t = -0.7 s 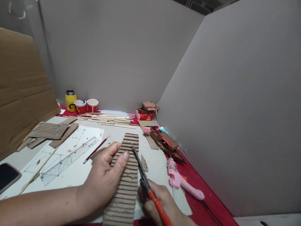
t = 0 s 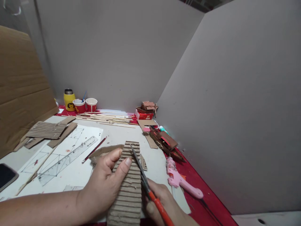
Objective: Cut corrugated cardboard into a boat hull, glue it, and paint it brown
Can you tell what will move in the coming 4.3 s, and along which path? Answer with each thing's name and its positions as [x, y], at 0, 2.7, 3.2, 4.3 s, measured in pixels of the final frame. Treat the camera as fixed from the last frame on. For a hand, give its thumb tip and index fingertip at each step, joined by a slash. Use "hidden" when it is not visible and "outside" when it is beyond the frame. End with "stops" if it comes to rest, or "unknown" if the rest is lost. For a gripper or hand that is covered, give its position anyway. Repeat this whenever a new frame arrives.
scissors with orange and green handles: [147, 185] [222, 165] [209, 160] hidden
tapered corrugated cardboard piece: [128, 185] [169, 171] [163, 175] [146, 179]
cardboard boat hull: [105, 153] [119, 154] [118, 156] [115, 162]
left hand: [134, 158]/[136, 164] [123, 145]/[120, 149] [116, 154]/[117, 158] [138, 182]/[142, 186]
right hand: [143, 206]/[138, 199] [189, 165]/[188, 178] [182, 164]/[185, 179] unknown

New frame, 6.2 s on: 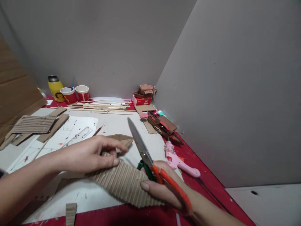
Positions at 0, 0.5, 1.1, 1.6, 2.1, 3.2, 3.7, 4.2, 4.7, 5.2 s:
scissors with orange and green handles: [151, 166] [177, 159] [158, 158] [151, 163] [146, 165] [149, 170] [149, 172] [149, 173] [149, 175] [147, 172]
tapered corrugated cardboard piece: [125, 182] [138, 151] [113, 128] [127, 157] [119, 163] [119, 170] [120, 170] [116, 171] stops
left hand: [122, 157]/[129, 150] [140, 162]/[139, 164] [115, 129]/[115, 138] [131, 158]/[136, 157] [125, 143]/[132, 147] [136, 141]/[133, 153] [139, 144]/[134, 153] [137, 147]/[134, 157] [137, 145]/[133, 156] [134, 146]/[132, 154]
right hand: [143, 184]/[148, 184] [152, 167]/[147, 166] [161, 171]/[143, 167] [160, 185]/[139, 172] [152, 186]/[142, 178] [149, 200]/[134, 174] unknown

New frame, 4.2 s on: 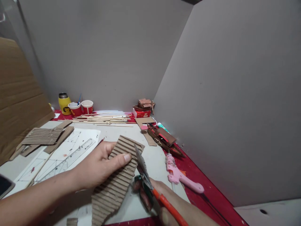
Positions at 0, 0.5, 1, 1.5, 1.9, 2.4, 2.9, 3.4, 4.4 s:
scissors with orange and green handles: [149, 184] [149, 186] [148, 184] [148, 185] [148, 187] [153, 192] [175, 173] [156, 169] [162, 172]
tapered corrugated cardboard piece: [118, 178] [117, 180] [118, 182] [120, 178] [124, 185] [125, 189] [107, 194] [108, 212] [115, 127]
left hand: [136, 156]/[134, 166] [136, 155]/[133, 165] [134, 156]/[133, 164] [130, 148]/[132, 158] [133, 154]/[137, 159] [138, 155]/[138, 166] [140, 174]/[138, 180] [149, 197]/[146, 209] [125, 140]/[124, 143]
right hand: [153, 215]/[139, 198] [150, 210]/[142, 199] [146, 198]/[149, 202] [147, 205]/[149, 204] [146, 206]/[144, 203] [150, 210]/[152, 212] [168, 186]/[157, 187] [140, 190]/[141, 192] [156, 183]/[148, 184]

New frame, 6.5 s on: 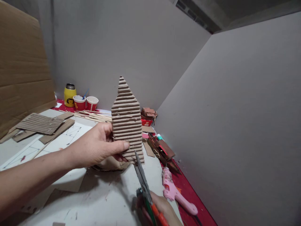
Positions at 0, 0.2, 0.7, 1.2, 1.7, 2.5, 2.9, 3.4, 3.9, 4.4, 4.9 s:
scissors with orange and green handles: [147, 195] [147, 194] [147, 195] [147, 192] [151, 194] [153, 195] [152, 195] [154, 194] [153, 194] [153, 194] [153, 192]
tapered corrugated cardboard piece: [127, 122] [127, 122] [128, 122] [126, 127] [126, 128] [122, 136] [121, 137] [124, 136] [116, 145] [121, 153] [119, 147]
left hand: [132, 145]/[135, 149] [132, 145]/[137, 145] [133, 146]/[138, 144] [140, 153]/[134, 149] [143, 152]/[137, 151] [146, 160]/[139, 162] [142, 157]/[137, 162] [143, 157]/[141, 158] [134, 151]/[136, 155] [140, 155]/[142, 160] [136, 147]/[132, 144]
right hand: outside/[137, 212] outside/[141, 215] [147, 223]/[148, 218] [149, 213]/[145, 209] [156, 222]/[150, 218] [156, 224]/[149, 213] [153, 222]/[146, 212] [154, 223]/[151, 216] [151, 219]/[148, 213] [150, 214]/[145, 205] [159, 220]/[151, 213]

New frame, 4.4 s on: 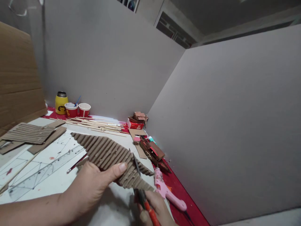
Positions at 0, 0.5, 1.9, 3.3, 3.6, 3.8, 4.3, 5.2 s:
scissors with orange and green handles: [143, 195] [142, 193] [140, 196] [140, 198] [140, 199] [149, 186] [157, 185] [173, 182]
tapered corrugated cardboard piece: [111, 158] [109, 152] [115, 168] [119, 185] [119, 188] [120, 179] [130, 171] [131, 180]
left hand: [127, 158]/[131, 163] [123, 151]/[122, 149] [127, 161]/[121, 163] [132, 171]/[129, 173] [132, 172]/[130, 172] [126, 154]/[126, 165] [125, 169]/[132, 201] [119, 146]/[122, 154]
right hand: [139, 214]/[136, 207] [146, 217]/[141, 214] [134, 216]/[138, 212] [134, 216]/[132, 215] [132, 218]/[137, 216] [143, 200]/[143, 206] unknown

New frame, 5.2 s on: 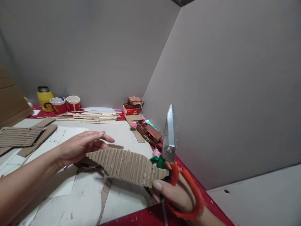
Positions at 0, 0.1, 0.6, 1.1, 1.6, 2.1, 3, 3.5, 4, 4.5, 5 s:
scissors with orange and green handles: [169, 161] [164, 164] [159, 156] [136, 170] [138, 173] [140, 173] [156, 162] [148, 166] [186, 155] [154, 164] [138, 175]
tapered corrugated cardboard piece: [127, 166] [122, 171] [115, 179] [111, 168] [113, 171] [113, 173] [103, 169] [109, 212] [138, 142] [107, 146] [103, 147]
left hand: [110, 135]/[115, 143] [114, 150]/[118, 159] [130, 181]/[135, 176] [119, 146]/[123, 144] [120, 148]/[124, 144] [121, 148]/[129, 145] [119, 150]/[120, 149] [130, 199]/[135, 192] [125, 166]/[128, 154] [114, 147]/[113, 142] [112, 150]/[111, 150]
right hand: [152, 182]/[156, 197] [149, 184]/[151, 192] [149, 167]/[143, 174] [142, 191]/[127, 181] [137, 190]/[134, 190] [136, 191]/[141, 193] [154, 175]/[142, 172] [135, 183]/[135, 180] [157, 157]/[159, 157] [155, 177]/[140, 172] [136, 196]/[130, 187]

